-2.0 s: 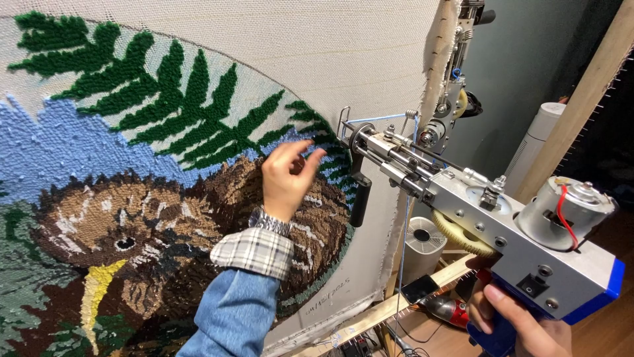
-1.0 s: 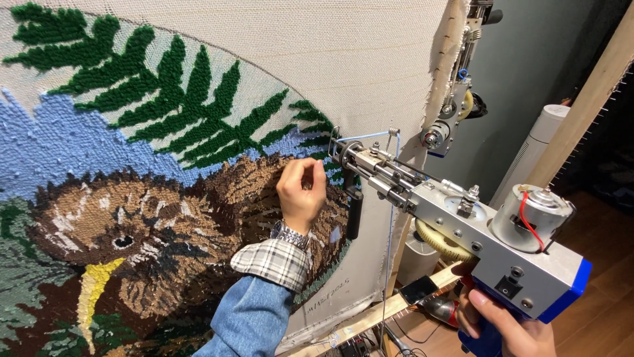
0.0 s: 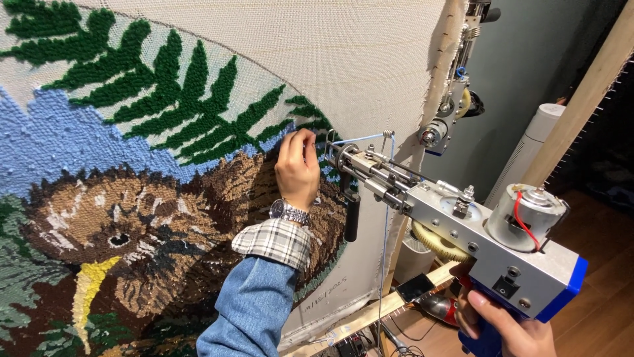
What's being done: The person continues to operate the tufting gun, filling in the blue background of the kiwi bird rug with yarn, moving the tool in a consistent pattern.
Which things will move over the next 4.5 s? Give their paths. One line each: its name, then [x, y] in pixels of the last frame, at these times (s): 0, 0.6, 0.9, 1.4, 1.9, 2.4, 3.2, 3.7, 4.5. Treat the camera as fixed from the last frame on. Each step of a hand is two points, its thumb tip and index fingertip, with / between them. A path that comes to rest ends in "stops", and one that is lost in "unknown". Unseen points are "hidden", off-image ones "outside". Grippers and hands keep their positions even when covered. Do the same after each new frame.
silver and blue tufting gun: [463, 230] [461, 227] [451, 217] [441, 211] [423, 211] [430, 215] [421, 220] [424, 220] [464, 229]
light blue yarn strand: [386, 220] [385, 220] [377, 225] [372, 225] [366, 220] [362, 224] [361, 221] [360, 223] [378, 227]
left hand: [310, 140]/[311, 135] [340, 178]/[351, 179] [375, 212]/[379, 206] [374, 206]/[374, 204] [372, 198]/[366, 200] [375, 210]/[376, 205] [366, 199]/[363, 194] [363, 202]/[364, 197] [388, 214]/[389, 214]
right hand: [472, 294]/[478, 284] [473, 289]/[474, 275] [458, 279]/[458, 279] [449, 268]/[447, 252] [424, 271]/[424, 267] [431, 276]/[433, 264] [423, 290]/[432, 266] [422, 286]/[435, 270] [469, 290]/[467, 279]

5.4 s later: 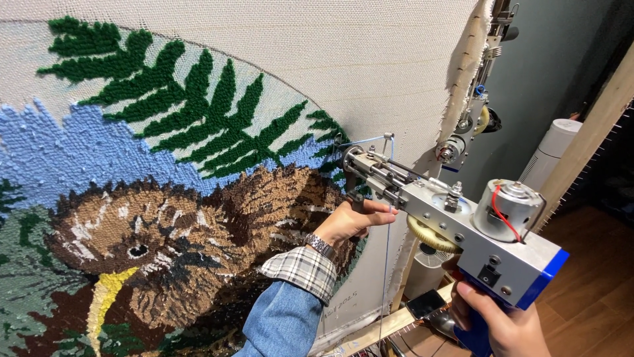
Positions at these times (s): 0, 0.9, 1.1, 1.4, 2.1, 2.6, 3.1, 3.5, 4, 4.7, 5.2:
silver and blue tufting gun: [456, 226] [452, 226] [442, 223] [457, 229] [474, 243] [458, 237] [444, 228] [440, 235] [433, 230] [478, 244] [459, 239]
light blue yarn strand: [388, 230] [392, 231] [383, 231] [383, 229] [390, 236] [385, 240] [378, 235] [382, 236] [374, 234] [398, 236] [388, 242]
left hand: [391, 217]/[391, 214] [392, 210]/[392, 202] [384, 207]/[386, 199] [393, 211]/[397, 212] [403, 226]/[401, 226] [399, 231]/[400, 226] [390, 220]/[388, 221] [389, 219]/[383, 212] [376, 211]/[375, 207] [402, 226]/[404, 223] [395, 232]/[397, 226]
right hand: [461, 285]/[457, 284] [449, 291]/[444, 274] [440, 285]/[436, 271] [465, 295]/[478, 274] [485, 308]/[518, 287] [472, 301]/[487, 275] [456, 289]/[458, 273] [442, 307]/[452, 283] [432, 292]/[424, 275] [485, 309]/[487, 291] [468, 303]/[463, 285]

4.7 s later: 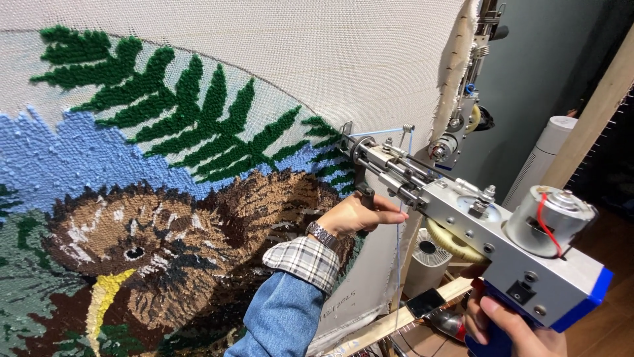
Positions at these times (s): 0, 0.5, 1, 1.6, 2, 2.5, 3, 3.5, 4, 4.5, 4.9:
silver and blue tufting gun: [477, 236] [458, 232] [451, 226] [463, 242] [455, 240] [449, 235] [446, 224] [434, 217] [456, 225] [440, 225] [439, 227]
light blue yarn strand: [398, 230] [389, 236] [384, 233] [392, 241] [387, 238] [389, 236] [392, 232] [394, 234] [385, 228] [387, 236] [380, 240]
left hand: [402, 220]/[404, 217] [396, 226]/[398, 221] [392, 223]/[394, 219] [397, 228]/[396, 224] [393, 224]/[390, 221] [394, 216]/[390, 219] [392, 208]/[384, 199] [382, 207]/[378, 201] [392, 207]/[391, 207] [389, 217]/[385, 209] [389, 221]/[383, 213]
right hand: [485, 299]/[486, 282] [468, 294]/[463, 277] [463, 288]/[462, 280] [474, 306]/[479, 288] [467, 305]/[480, 280] [454, 296]/[455, 281] [447, 291]/[448, 272] [438, 281]/[436, 280] [463, 288]/[446, 265] [452, 289]/[447, 269] [452, 291]/[449, 275]

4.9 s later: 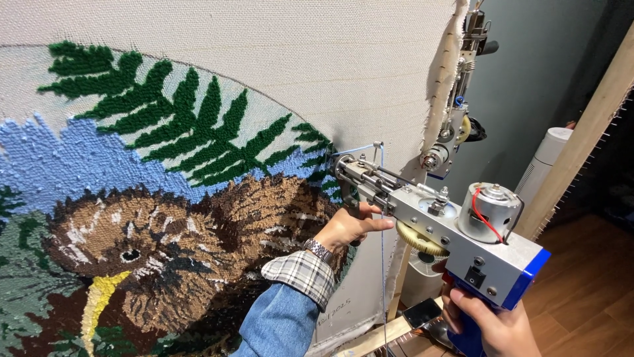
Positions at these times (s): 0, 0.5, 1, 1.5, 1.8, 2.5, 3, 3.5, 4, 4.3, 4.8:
silver and blue tufting gun: [440, 230] [432, 234] [439, 233] [437, 233] [449, 235] [453, 236] [448, 242] [449, 242] [450, 242] [451, 243] [445, 234]
light blue yarn strand: [382, 242] [388, 243] [396, 245] [381, 236] [380, 233] [388, 232] [388, 240] [387, 243] [387, 243] [388, 243] [386, 237]
left hand: [392, 224]/[386, 217] [386, 222]/[376, 214] [386, 216]/[384, 214] [382, 219]/[383, 220] [382, 218]/[386, 217] [361, 202]/[365, 189] [316, 152]/[314, 144] [315, 158]/[309, 153] [317, 154]/[314, 149] [315, 176]/[320, 179] [375, 217]/[374, 205]
right hand: [453, 292]/[450, 277] [443, 297]/[447, 270] [443, 295]/[451, 271] [444, 289]/[451, 266] [446, 340]/[456, 297] [463, 292]/[464, 277] [459, 297]/[452, 290] [462, 295]/[458, 281] [463, 299]/[463, 276] [464, 298]/[464, 282] [453, 290]/[449, 279]

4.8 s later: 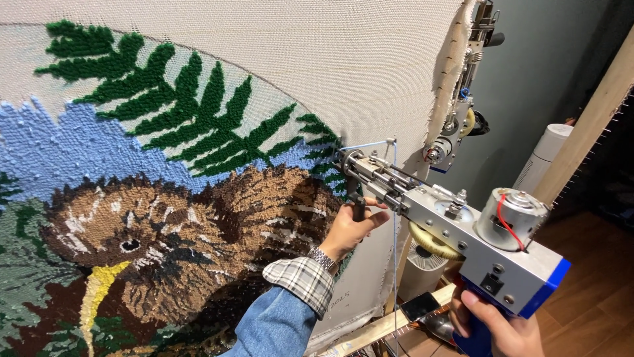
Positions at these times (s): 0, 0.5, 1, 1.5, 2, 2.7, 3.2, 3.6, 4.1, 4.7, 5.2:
silver and blue tufting gun: [456, 235] [450, 233] [447, 231] [433, 231] [443, 242] [448, 229] [489, 244] [473, 240] [468, 236] [356, 241] [297, 273]
light blue yarn strand: [395, 238] [390, 238] [389, 240] [391, 245] [402, 250] [399, 238] [401, 240] [392, 243] [381, 254] [308, 299] [261, 329]
left hand: [383, 216]/[380, 204] [387, 214]/[382, 208] [385, 215]/[382, 208] [387, 212]/[380, 205] [393, 217]/[389, 217] [390, 207]/[383, 210] [406, 222]/[408, 223] [400, 226]/[401, 223] [396, 220]/[398, 226] [295, 256]/[300, 248] [239, 293]/[243, 305]
right hand: [466, 293]/[461, 282] [461, 291]/[462, 274] [456, 291]/[455, 275] [429, 293]/[442, 271] [440, 308]/[461, 282] [444, 290]/[447, 272] [493, 304]/[485, 299] [484, 299]/[479, 295] [479, 293]/[478, 286] [475, 216]/[417, 215] [340, 164]/[341, 154]

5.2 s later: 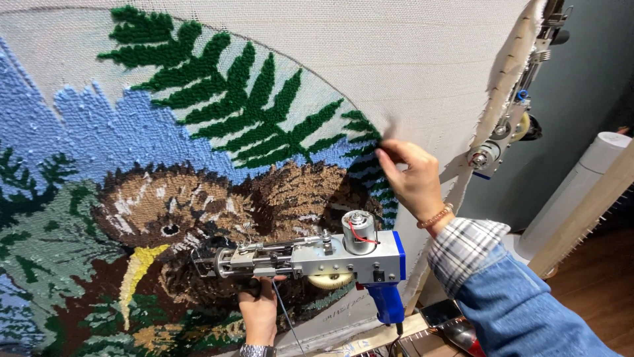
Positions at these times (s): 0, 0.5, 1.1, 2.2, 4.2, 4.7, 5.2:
silver and blue tufting gun: [322, 262] [323, 260] [315, 266] outside [306, 349] outside outside
light blue yarn strand: [284, 312] [287, 310] [285, 323] [295, 351] outside hidden hidden
left hand: [265, 276]/[269, 287] [263, 277]/[259, 279] [257, 291]/[263, 293] [247, 346]/[251, 338] outside/[277, 348] outside/[324, 349] outside/[315, 355]
right hand: [378, 155]/[379, 145] [375, 145]/[376, 136] [363, 156]/[362, 158] [385, 328]/[387, 329] outside outside outside

